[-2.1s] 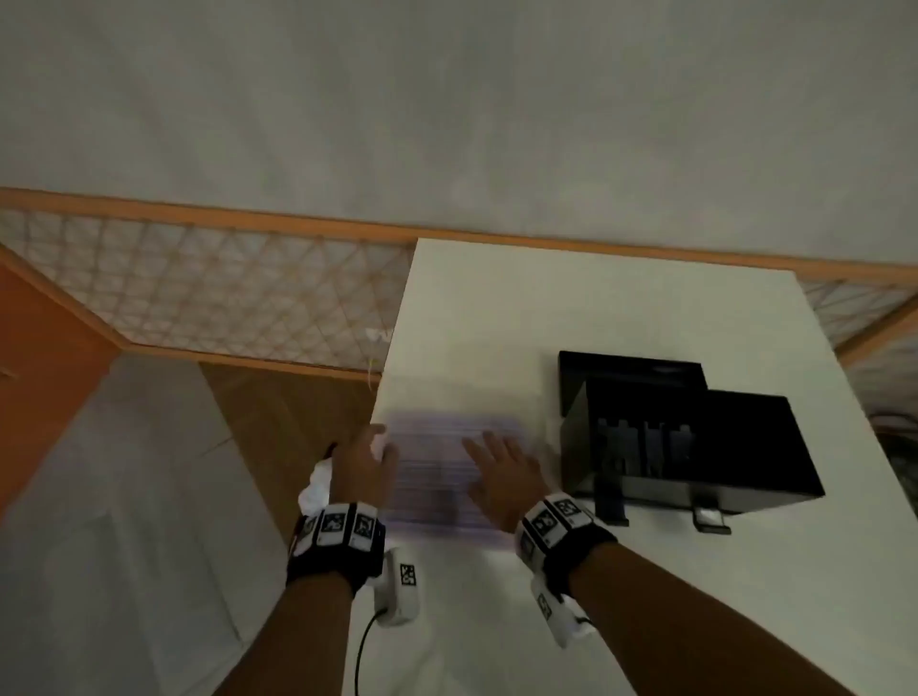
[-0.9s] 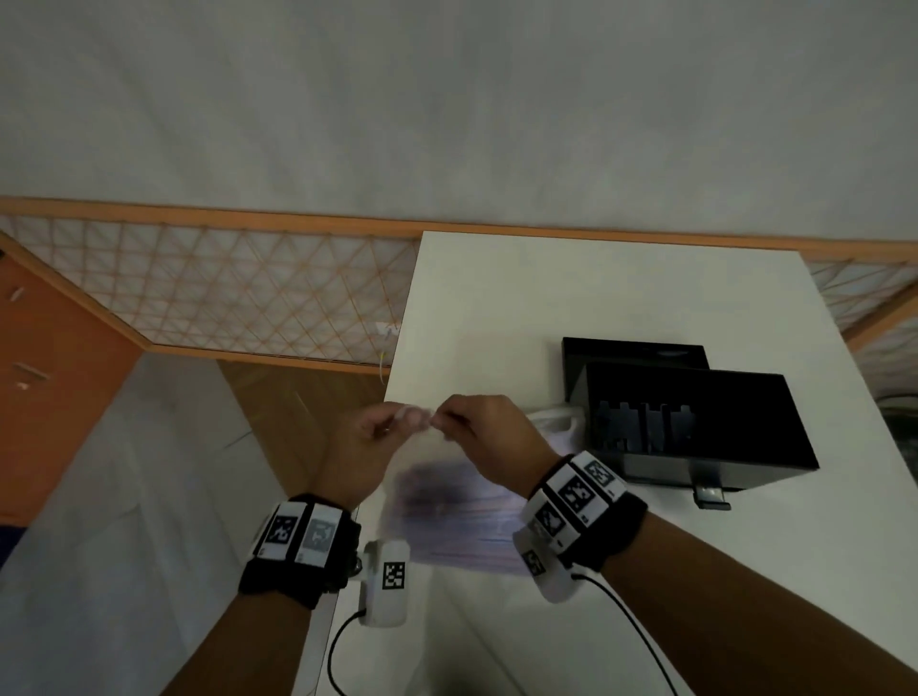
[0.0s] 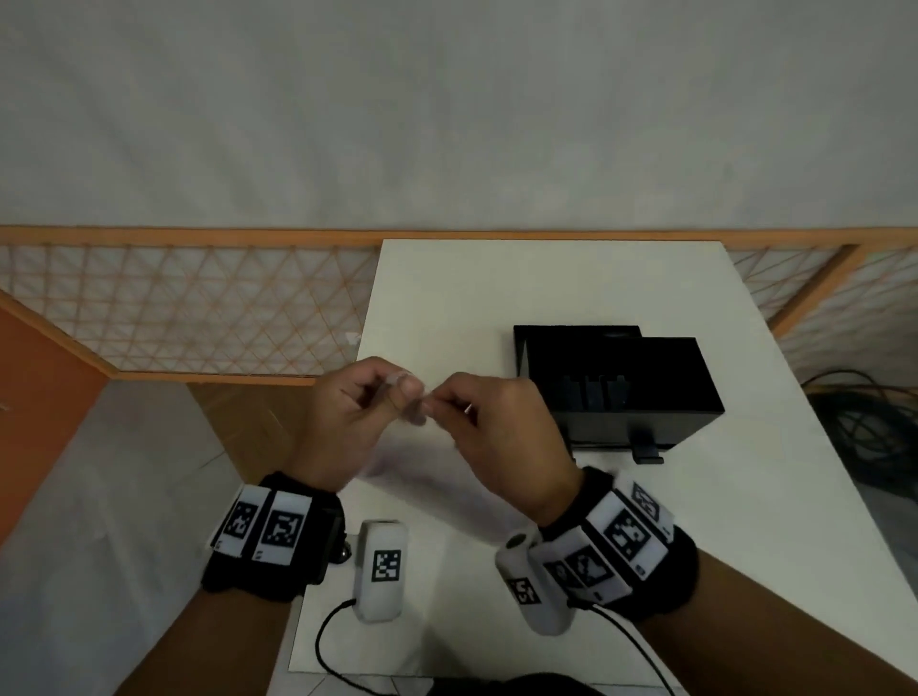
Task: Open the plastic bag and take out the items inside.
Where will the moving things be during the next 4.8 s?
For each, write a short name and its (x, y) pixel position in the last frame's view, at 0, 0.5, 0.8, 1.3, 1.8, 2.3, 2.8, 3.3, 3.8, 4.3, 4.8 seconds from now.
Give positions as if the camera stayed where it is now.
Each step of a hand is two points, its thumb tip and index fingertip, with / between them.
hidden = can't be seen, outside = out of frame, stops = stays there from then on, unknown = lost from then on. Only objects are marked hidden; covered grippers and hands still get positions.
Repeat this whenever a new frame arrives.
clear plastic bag: (438, 474) (547, 517) (571, 519) (501, 482) (493, 491) (526, 478) (575, 548) (595, 536) (595, 546) (563, 556) (596, 544)
bundle of purple paper-wrapped straws: (445, 488) (544, 522) (575, 527) (500, 504) (502, 514) (536, 498) (582, 560) (596, 541) (592, 549) (545, 545) (572, 507)
left hand: (421, 378)/(420, 393) (508, 438)/(515, 443) (512, 458)/(519, 462) (431, 417)/(437, 422) (441, 409)/(453, 419) (437, 400)/(442, 401) (554, 485)/(515, 506) (559, 527)/(552, 532) (560, 493)/(554, 505) (489, 489)/(495, 498) (499, 559)/(498, 472)
right hand: (427, 400)/(431, 413) (518, 444)/(519, 453) (532, 461)/(537, 465) (641, 459)/(643, 470) (509, 453)/(521, 446) (597, 476)/(596, 480) (589, 539)/(633, 531) (629, 544)/(614, 471) (653, 509)/(682, 459) (638, 469)/(622, 472) (624, 466)/(599, 478)

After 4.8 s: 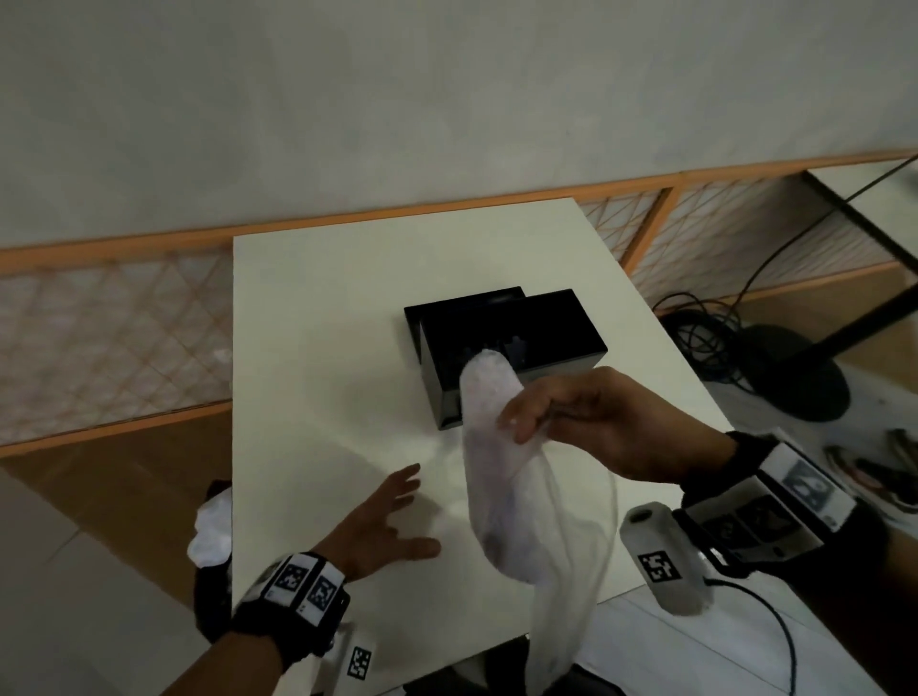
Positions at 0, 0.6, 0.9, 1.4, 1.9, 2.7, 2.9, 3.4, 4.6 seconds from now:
clear plastic bag: (534, 509) (454, 328) (456, 276) (501, 279) (516, 275) (532, 276) (525, 280) stops
bundle of purple paper-wrapped straws: (505, 481) (405, 344) (408, 280) (481, 274) (505, 275) (532, 290) (527, 296) (533, 299) (533, 309)
left hand: (443, 551)/(421, 462) (450, 447)/(425, 392) (444, 368)/(408, 344) (460, 337)/(427, 292) (483, 308)/(455, 271) (477, 290)/(473, 287) (453, 330)/(436, 305) (432, 323)/(429, 321) (437, 325)/(427, 315)
right hand: (543, 427)/(524, 446) (504, 206)/(481, 206) (537, 157)/(515, 159) (593, 263)/(592, 250) (586, 279)/(584, 239) (572, 250)/(572, 244) (576, 247)/(576, 248) (581, 236)/(580, 232) (573, 227)/(576, 224)

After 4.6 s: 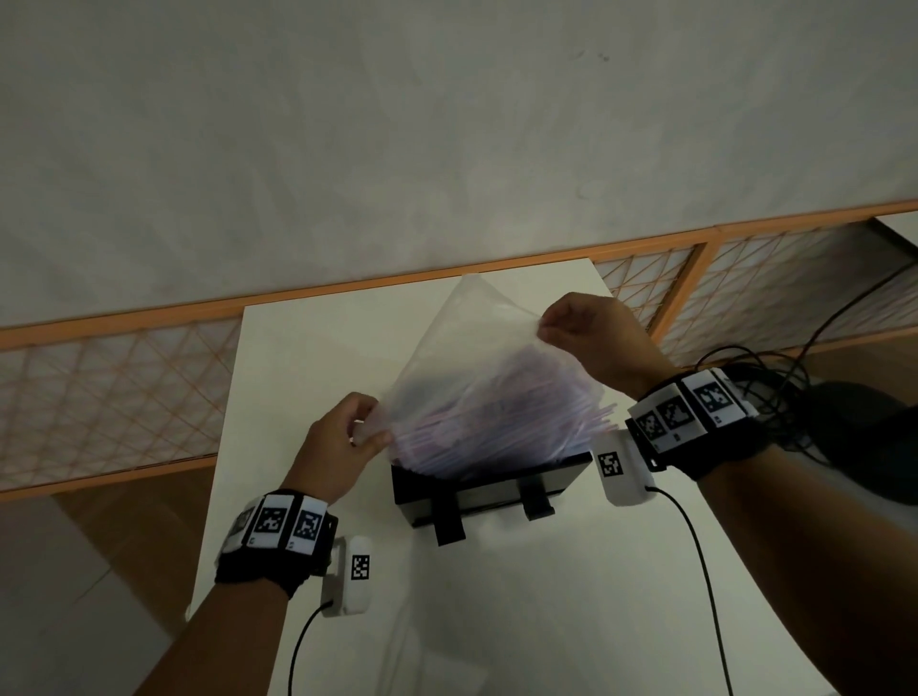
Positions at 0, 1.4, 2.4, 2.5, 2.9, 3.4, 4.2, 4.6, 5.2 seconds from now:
clear plastic bag: (485, 385) (477, 387) (458, 384) (461, 383) (470, 379) (464, 371) (451, 361) (448, 362) (458, 352)
bundle of purple paper-wrapped straws: (495, 419) (505, 423) (502, 433) (504, 432) stops
left hand: (392, 431)/(383, 419) (397, 441)/(398, 423) (397, 458)/(390, 425) (394, 448)/(393, 422) (414, 454)/(396, 414) (411, 452)/(406, 425) (393, 427)/(381, 407) (385, 433)/(373, 404) (391, 405)/(382, 386)
right hand: (539, 331)/(541, 328) (525, 332)/(524, 321) (520, 351)/(529, 355) (520, 354)/(520, 336) (537, 363)/(550, 373) (535, 363)/(541, 364) (527, 355)/(530, 344) (533, 372)/(535, 365) (539, 350)/(540, 349)

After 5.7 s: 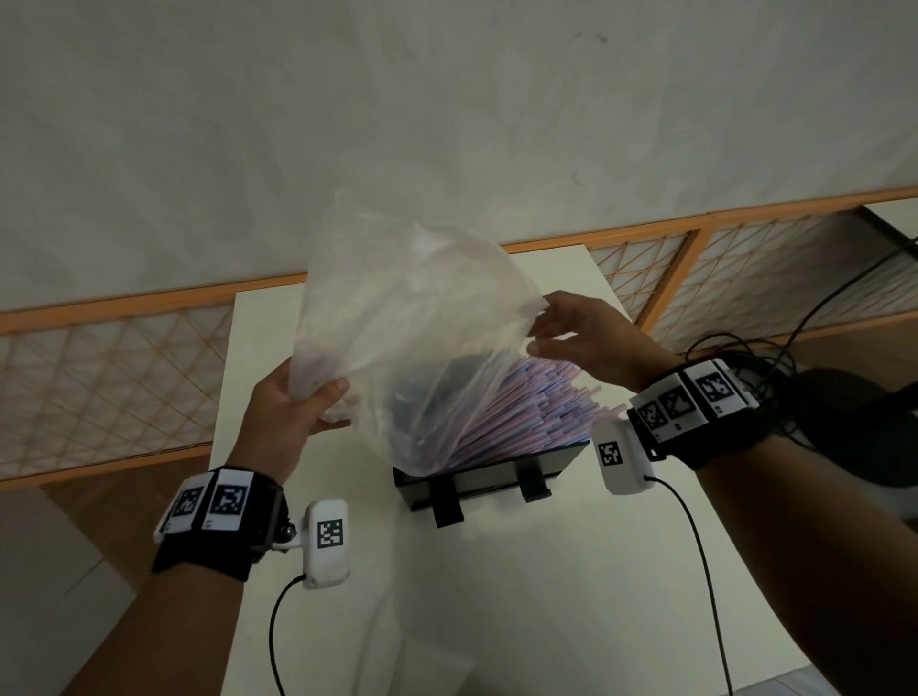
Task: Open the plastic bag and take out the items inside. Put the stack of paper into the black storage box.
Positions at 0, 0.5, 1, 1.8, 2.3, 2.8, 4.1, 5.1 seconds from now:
clear plastic bag: (413, 330) (202, 468) (212, 541) (307, 534) stops
bundle of purple paper-wrapped straws: (514, 413) (514, 413) (514, 413) (503, 469) (515, 495) stops
black storage box: (489, 461) (489, 461) (489, 461) (475, 514) (484, 561) stops
left hand: (344, 381)/(339, 356) (224, 486)/(231, 480) (234, 550)/(236, 555) (291, 510)/(287, 495) (480, 549)/(470, 466) (479, 562)/(463, 492) (490, 560)/(477, 494) (496, 560)/(499, 467)
right hand: (526, 349)/(524, 319) (338, 430)/(339, 421) (372, 473)/(375, 455) (476, 536)/(462, 537) (573, 466)/(597, 421) (544, 450)/(555, 425) (547, 462)/(572, 432) (582, 460)/(569, 456)

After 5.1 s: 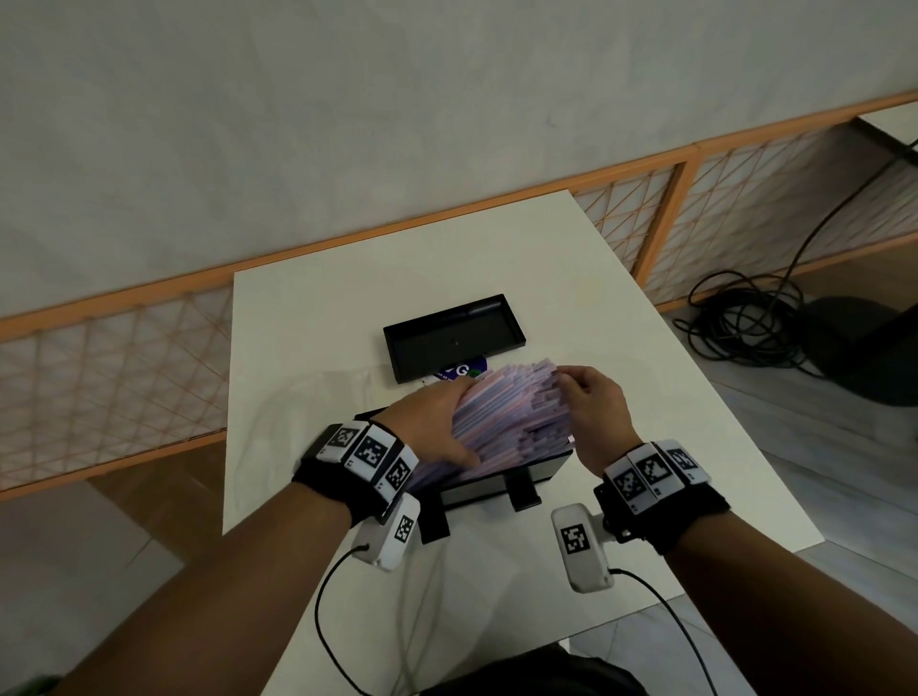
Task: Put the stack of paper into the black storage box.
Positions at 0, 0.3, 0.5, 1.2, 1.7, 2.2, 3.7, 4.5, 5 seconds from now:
bundle of purple paper-wrapped straws: (502, 419) (499, 418) (502, 415) (495, 422) (488, 421) (487, 423) (478, 409) (462, 414) (446, 429)
left hand: (483, 466)/(483, 390) (482, 464)/(477, 398) (480, 445)/(475, 394) (481, 476)/(476, 397) (479, 470)/(466, 398) (474, 474)/(467, 404) (466, 472)/(449, 377) (454, 469)/(447, 407) (418, 480)/(409, 423)
right hand: (561, 377)/(549, 375) (547, 373)/(543, 364) (561, 367)/(572, 353) (533, 350)/(552, 342) (515, 380)/(531, 372) (508, 368)/(519, 376) (515, 357)/(522, 347) (463, 448)/(425, 380) (464, 420)/(444, 388)

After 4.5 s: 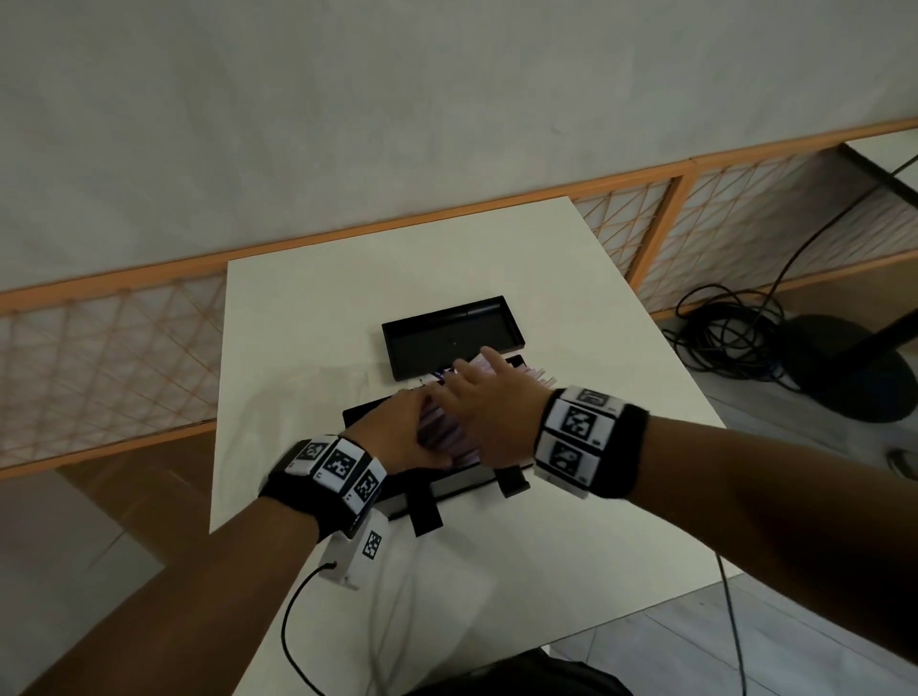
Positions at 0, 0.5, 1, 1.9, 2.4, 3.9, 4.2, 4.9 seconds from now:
bundle of purple paper-wrapped straws: (466, 413) (448, 428) (444, 429) (441, 416) (448, 410) (477, 411) (488, 401) (469, 416)
left hand: (457, 469)/(450, 407) (418, 479)/(410, 421) (408, 483)/(404, 416) (401, 442)/(406, 391) (414, 451)/(422, 393) (432, 453)/(434, 386) (449, 438)/(453, 372) (448, 471)/(441, 392)
right hand: (468, 448)/(431, 378) (468, 420)/(447, 387) (482, 430)/(453, 391) (482, 395)/(451, 361) (465, 443)/(443, 378) (511, 355)/(523, 348) (539, 331)/(537, 330) (495, 370)/(513, 347)

